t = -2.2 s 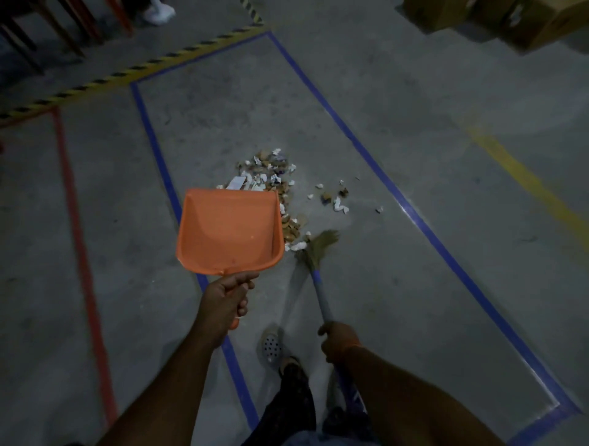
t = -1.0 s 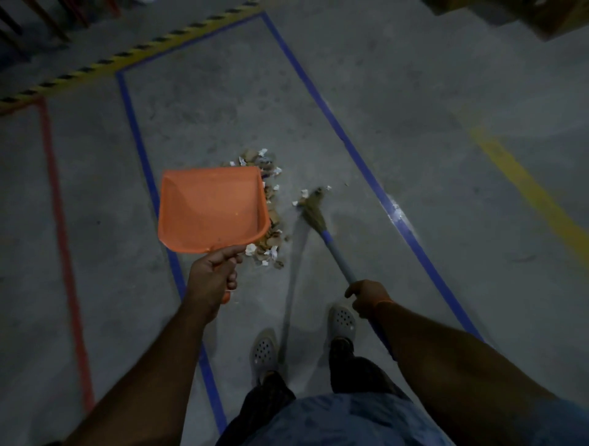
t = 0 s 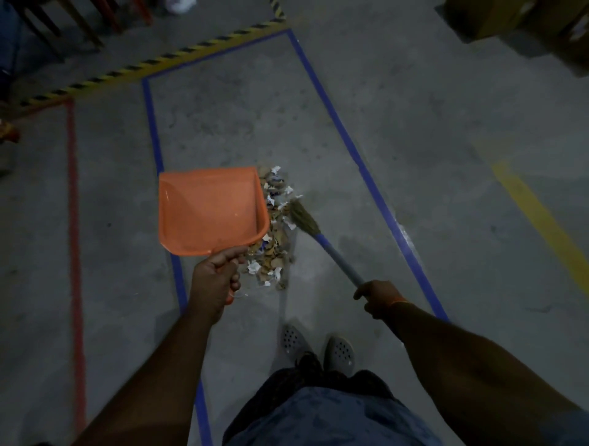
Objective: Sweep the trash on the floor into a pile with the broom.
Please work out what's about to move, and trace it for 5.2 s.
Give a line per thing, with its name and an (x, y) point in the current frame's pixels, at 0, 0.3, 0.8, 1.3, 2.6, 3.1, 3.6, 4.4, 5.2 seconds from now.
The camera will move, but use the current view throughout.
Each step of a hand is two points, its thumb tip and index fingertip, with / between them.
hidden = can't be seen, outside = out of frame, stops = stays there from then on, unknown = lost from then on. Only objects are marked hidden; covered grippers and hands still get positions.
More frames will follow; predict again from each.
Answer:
orange plastic dustpan: (214, 212) (180, 212) (139, 207) (141, 198) (210, 207) (249, 152) (269, 163) (280, 146) (292, 169)
grass broom with grey and blue handle: (329, 249) (312, 226) (270, 189) (224, 187) (294, 155) (314, 113) (319, 135) (332, 111) (347, 140)
paper and cardboard scraps: (276, 230) (248, 223) (230, 199) (234, 169) (268, 170) (286, 131) (294, 128) (320, 109) (311, 134)
left hand: (234, 261)/(244, 248) (209, 255)/(217, 242) (179, 242)/(184, 228) (190, 220)/(191, 211) (259, 226)/(257, 210) (294, 167)/(292, 152) (313, 171)/(312, 165) (322, 160)/(319, 149) (336, 186)/(334, 172)
right hand: (368, 306)/(358, 298) (355, 285)/(343, 277) (315, 226)/(305, 224) (248, 203)/(249, 204) (352, 160)/(341, 164) (351, 101)/(342, 108) (370, 110)/(365, 118) (395, 100)/(383, 106) (393, 132)/(376, 130)

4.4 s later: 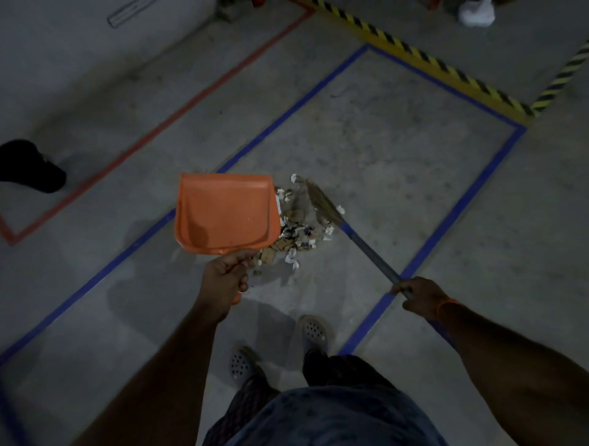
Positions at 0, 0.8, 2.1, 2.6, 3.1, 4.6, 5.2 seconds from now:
orange plastic dustpan: (227, 214) (209, 240) (154, 359) (149, 356) (171, 296) (280, 178) (264, 199)
grass broom with grey and blue handle: (356, 239) (344, 271) (314, 364) (293, 366) (334, 304) (370, 184) (359, 206)
paper and cardboard scraps: (296, 230) (282, 235) (234, 315) (225, 314) (246, 300) (321, 212) (270, 229)
left hand: (243, 263)/(254, 254) (221, 291)/(234, 283) (166, 421)/(180, 408) (163, 417)/(176, 406) (190, 351)/(204, 342) (304, 216)/(309, 207) (290, 242)/(296, 237)
right hand: (408, 306)/(396, 294) (378, 320)/(377, 298) outside/(337, 414) outside/(321, 422) (368, 385)/(373, 347) (406, 203)/(397, 197) (427, 278)/(423, 259)

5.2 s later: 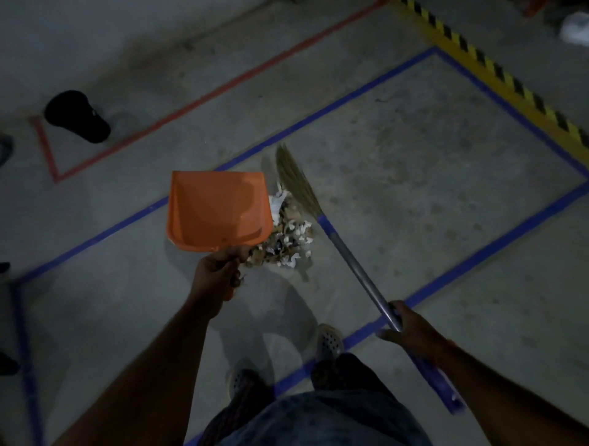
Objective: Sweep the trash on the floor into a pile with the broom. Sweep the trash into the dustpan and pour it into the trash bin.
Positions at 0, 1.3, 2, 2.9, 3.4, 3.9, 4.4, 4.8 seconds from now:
orange plastic dustpan: (220, 211) (131, 283) (208, 279) (201, 281) (200, 284) stops
grass broom with grey and blue handle: (334, 237) (229, 303) (257, 292) (254, 298) (252, 309) (252, 311) (253, 307) (257, 301)
left hand: (235, 261)/(244, 257) (126, 326)/(135, 325) (206, 303)/(212, 303) (201, 306)/(206, 305) (202, 308)/(206, 308) (199, 309)/(205, 309) stops
right hand: (379, 337)/(384, 314) (224, 378)/(235, 366) (246, 342)/(253, 325) (248, 322)/(249, 321) (248, 327)/(249, 328) (249, 325)/(250, 320) (248, 323)/(253, 305) (250, 303)/(255, 298)

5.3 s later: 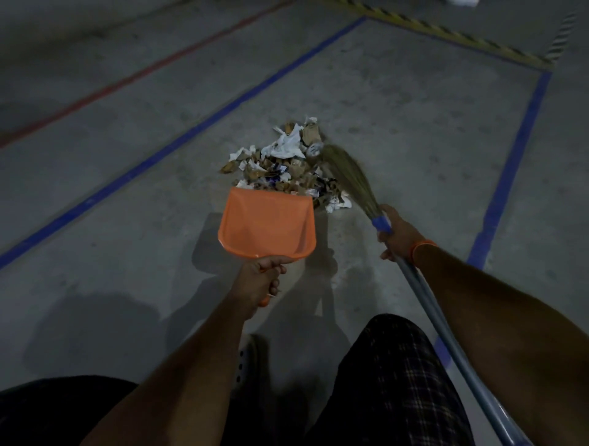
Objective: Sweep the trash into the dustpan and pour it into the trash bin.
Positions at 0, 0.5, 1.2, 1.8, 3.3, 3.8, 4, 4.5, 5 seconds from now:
orange plastic dustpan: (267, 225) (287, 251) (258, 267) (262, 264) (263, 258) (262, 260) (262, 261) (253, 263) (237, 268)
grass broom with grey and blue handle: (384, 228) (403, 261) (423, 267) (402, 262) (384, 259) (402, 285) (408, 291) (414, 270) (348, 214)
paper and cardboard scraps: (285, 167) (287, 174) (281, 180) (278, 180) (270, 189) (266, 199) (264, 198) (261, 212) (251, 231)
left hand: (276, 271)/(289, 263) (288, 291)/(301, 285) (258, 311)/(271, 308) (255, 300)/(264, 298) (255, 295)/(265, 293) (261, 295)/(269, 292) (261, 296)/(271, 292) (255, 301)/(261, 299) (234, 308)/(243, 305)
right hand: (381, 235)/(376, 212) (404, 270)/(400, 247) (428, 276)/(421, 253) (401, 267)/(397, 249) (387, 268)/(375, 248) (405, 292)/(389, 271) (410, 298)/(395, 276) (418, 277)/(405, 256) (354, 222)/(340, 205)

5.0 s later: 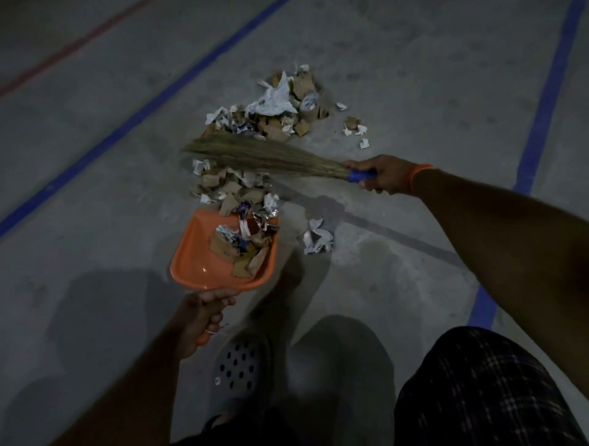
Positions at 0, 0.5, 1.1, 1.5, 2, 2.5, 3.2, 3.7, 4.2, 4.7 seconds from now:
orange plastic dustpan: (224, 252) (207, 255) (211, 260) (207, 264) (205, 261) (206, 257) (216, 239) (218, 238) (215, 227) (161, 179)
grass broom with grey and blue handle: (357, 175) (347, 216) (376, 224) (359, 193) (368, 228) (397, 235) (433, 211) (408, 213) (391, 201) (317, 158)
paper and cardboard scraps: (244, 207) (226, 227) (233, 247) (230, 242) (220, 248) (216, 249) (226, 238) (226, 239) (223, 229) (169, 183)
left hand: (225, 301)/(236, 296) (215, 296)/(225, 294) (223, 303)/(232, 297) (217, 310)/(226, 303) (212, 301)/(222, 299) (217, 298)/(226, 297) (225, 291)/(234, 287) (223, 290)/(233, 286) (215, 282)/(227, 277) (175, 236)/(186, 229)
right hand: (364, 184)/(346, 164) (353, 223)/(334, 205) (384, 232)/(361, 211) (365, 200)/(345, 182) (374, 235)/(348, 218) (403, 243)/(376, 223) (441, 223)/(417, 195) (413, 223)/(396, 193) (400, 211)/(377, 192) (314, 171)/(313, 170)

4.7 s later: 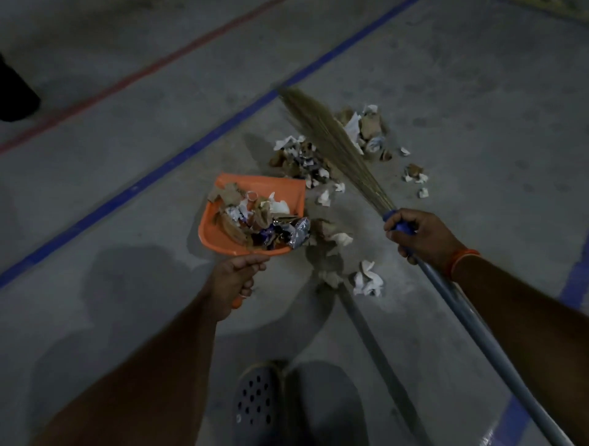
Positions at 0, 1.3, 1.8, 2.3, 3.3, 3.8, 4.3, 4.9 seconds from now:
orange plastic dustpan: (252, 216) outside outside outside outside outside outside outside
grass broom with grey and blue handle: (396, 223) outside outside outside outside outside outside outside
paper and cardboard scraps: (258, 220) outside outside outside outside outside outside outside
left hand: (255, 268)/(265, 263) outside outside outside outside unknown
right hand: (390, 233)/(390, 231) outside outside outside outside outside outside outside

